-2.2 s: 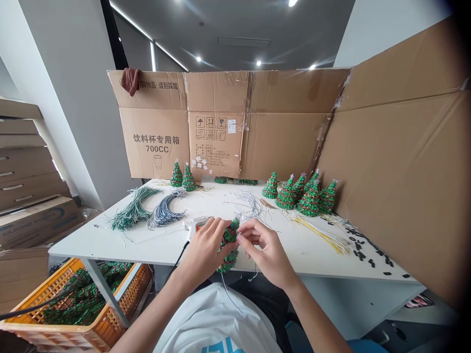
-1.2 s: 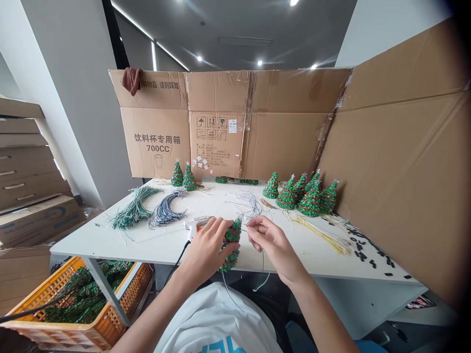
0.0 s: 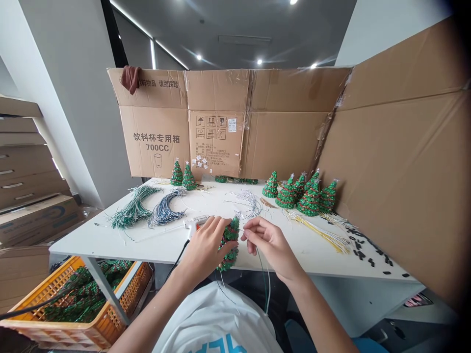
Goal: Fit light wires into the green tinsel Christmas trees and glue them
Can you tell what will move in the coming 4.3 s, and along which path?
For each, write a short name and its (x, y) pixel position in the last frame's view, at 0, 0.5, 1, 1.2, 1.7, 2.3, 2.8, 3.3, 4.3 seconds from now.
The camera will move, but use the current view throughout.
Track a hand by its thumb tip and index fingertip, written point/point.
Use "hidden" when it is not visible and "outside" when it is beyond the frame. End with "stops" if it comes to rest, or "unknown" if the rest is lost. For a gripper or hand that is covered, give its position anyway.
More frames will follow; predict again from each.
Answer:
green and white light wire: (265, 271) (256, 267) (263, 271) (256, 269) (271, 275) (280, 280) (247, 238) stops
right hand: (244, 228)/(245, 230) (239, 225)/(243, 229) (241, 224)/(246, 226) (242, 223)/(244, 226) (245, 224)/(249, 228) (244, 233)/(245, 237) (243, 235)/(243, 244) (245, 231)/(242, 236) (245, 230)/(242, 236)

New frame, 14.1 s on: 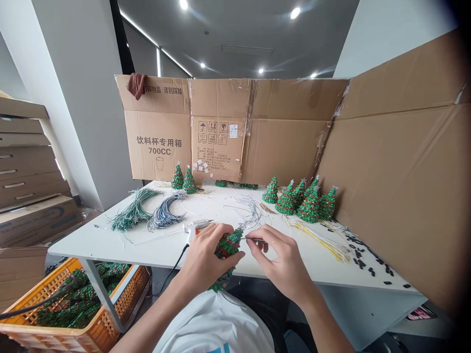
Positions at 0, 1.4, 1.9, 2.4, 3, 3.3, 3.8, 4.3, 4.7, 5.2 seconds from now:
green tinsel Christmas tree: (224, 258) (224, 262) (225, 262) (225, 262) (224, 263) (224, 261) (223, 260) (223, 263) (223, 263) (223, 272)
right hand: (251, 239)/(247, 244) (249, 242)/(244, 243) (248, 243)/(243, 242) (251, 239)/(248, 243) (250, 238)/(247, 243) (249, 242)/(243, 244) (245, 242)/(241, 241) (248, 243)/(240, 244) (245, 244)/(237, 245) (246, 247)/(238, 245)

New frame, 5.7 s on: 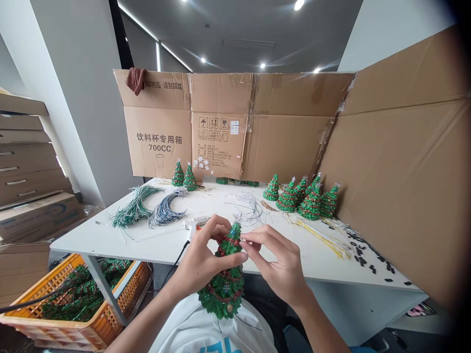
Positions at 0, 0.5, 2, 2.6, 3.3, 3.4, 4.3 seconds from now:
green tinsel Christmas tree: (224, 274) (224, 278) (136, 222) (82, 231) (176, 237) (176, 237) (173, 240)
green and white light wire: (241, 241) (242, 242) hidden (67, 313) (169, 296) (169, 297) (173, 293)
white hot glue gun: (194, 227) (194, 227) (195, 227) (212, 214) (219, 227) (221, 230) (216, 236)
left hand: (245, 253)/(230, 236) (247, 255)/(231, 236) (147, 196)/(128, 186) (72, 193)/(64, 186) (182, 201)/(184, 199) (182, 201)/(184, 200) (185, 205)/(186, 202)
right hand: (246, 241)/(240, 241) (248, 243)/(242, 244) (195, 231)/(203, 227) (208, 215)/(211, 217) (213, 234)/(204, 236) (215, 237)/(205, 238) (210, 242)/(200, 244)

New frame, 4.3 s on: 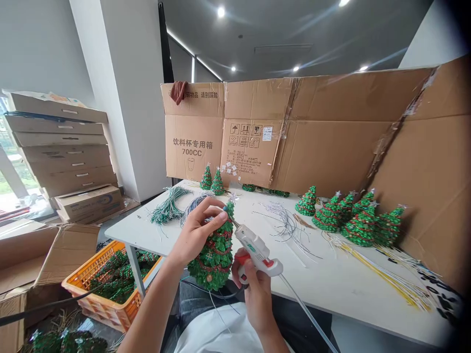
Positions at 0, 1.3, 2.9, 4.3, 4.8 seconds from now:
green tinsel Christmas tree: (214, 249) (208, 237) (192, 221) (228, 251) (229, 251)
green and white light wire: (216, 309) (216, 302) (196, 295) (215, 329) (212, 329)
white hot glue gun: (255, 251) (264, 239) (233, 244) hidden hidden
left hand: (228, 213)/(226, 210) (211, 200)/(208, 200) (178, 194)/(190, 192) (219, 205)/(217, 206) (221, 206)/(221, 209)
right hand: (248, 256)/(236, 256) (254, 243)/(246, 235) (234, 245)/(233, 249) (244, 278)/(243, 245) (236, 285)/(246, 248)

